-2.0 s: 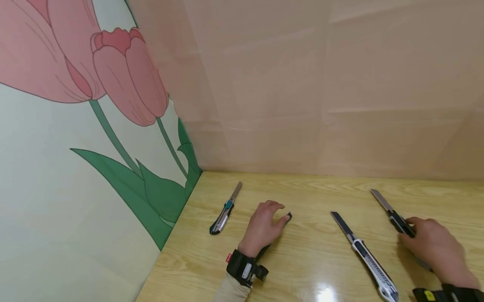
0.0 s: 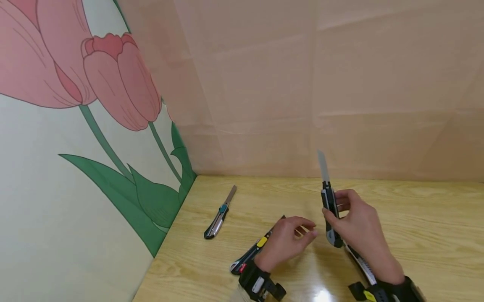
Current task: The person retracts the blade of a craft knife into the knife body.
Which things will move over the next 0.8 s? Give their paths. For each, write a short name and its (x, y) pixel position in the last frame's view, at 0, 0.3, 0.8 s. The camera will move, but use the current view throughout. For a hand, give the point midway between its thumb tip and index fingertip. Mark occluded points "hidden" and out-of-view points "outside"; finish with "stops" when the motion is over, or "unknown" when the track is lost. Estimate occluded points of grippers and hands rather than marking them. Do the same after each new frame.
black and gray craft knife: (330, 210) (323, 210) (315, 212)
right hand: (341, 202) (334, 202) (327, 200)

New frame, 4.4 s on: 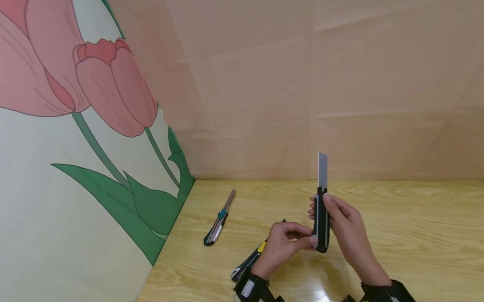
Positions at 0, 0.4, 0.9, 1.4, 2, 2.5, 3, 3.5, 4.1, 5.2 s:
right hand: (333, 198) (333, 199) (333, 198) (330, 198) (329, 199) (330, 201) (327, 202) stops

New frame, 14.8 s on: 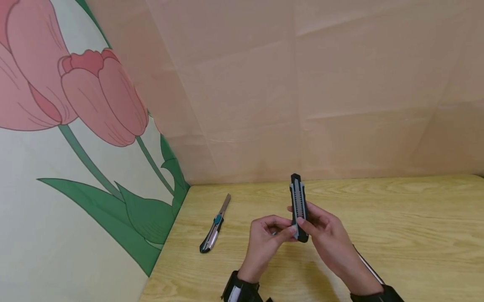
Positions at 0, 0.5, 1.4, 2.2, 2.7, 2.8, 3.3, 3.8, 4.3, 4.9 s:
black and gray craft knife: (299, 208) (299, 208) (309, 236) (305, 261) (307, 266) (308, 266) (310, 276) stops
silver craft knife with black blade: (368, 265) (368, 265) (368, 265) (368, 265) (368, 265) (368, 265) (368, 265) (357, 265) (356, 263) (336, 246)
left hand: (306, 226) (307, 226) (314, 251) (313, 277) (312, 275) (312, 272) (313, 261) (316, 250) (320, 241) (335, 247)
right hand: (309, 209) (308, 210) (323, 224) (320, 252) (320, 251) (321, 250) (344, 234) (357, 243) (356, 248) (343, 222)

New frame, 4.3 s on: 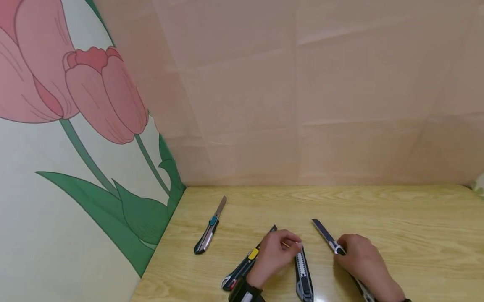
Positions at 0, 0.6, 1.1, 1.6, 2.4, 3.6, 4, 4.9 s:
silver craft knife with black blade: (349, 264) (331, 247) (324, 235) (323, 230) (317, 227) (316, 228) stops
left hand: (314, 244) (328, 250) (333, 254) (328, 249) (325, 248) (322, 248) stops
right hand: (349, 252) (337, 226) (332, 212) (331, 206) (328, 205) (325, 208) stops

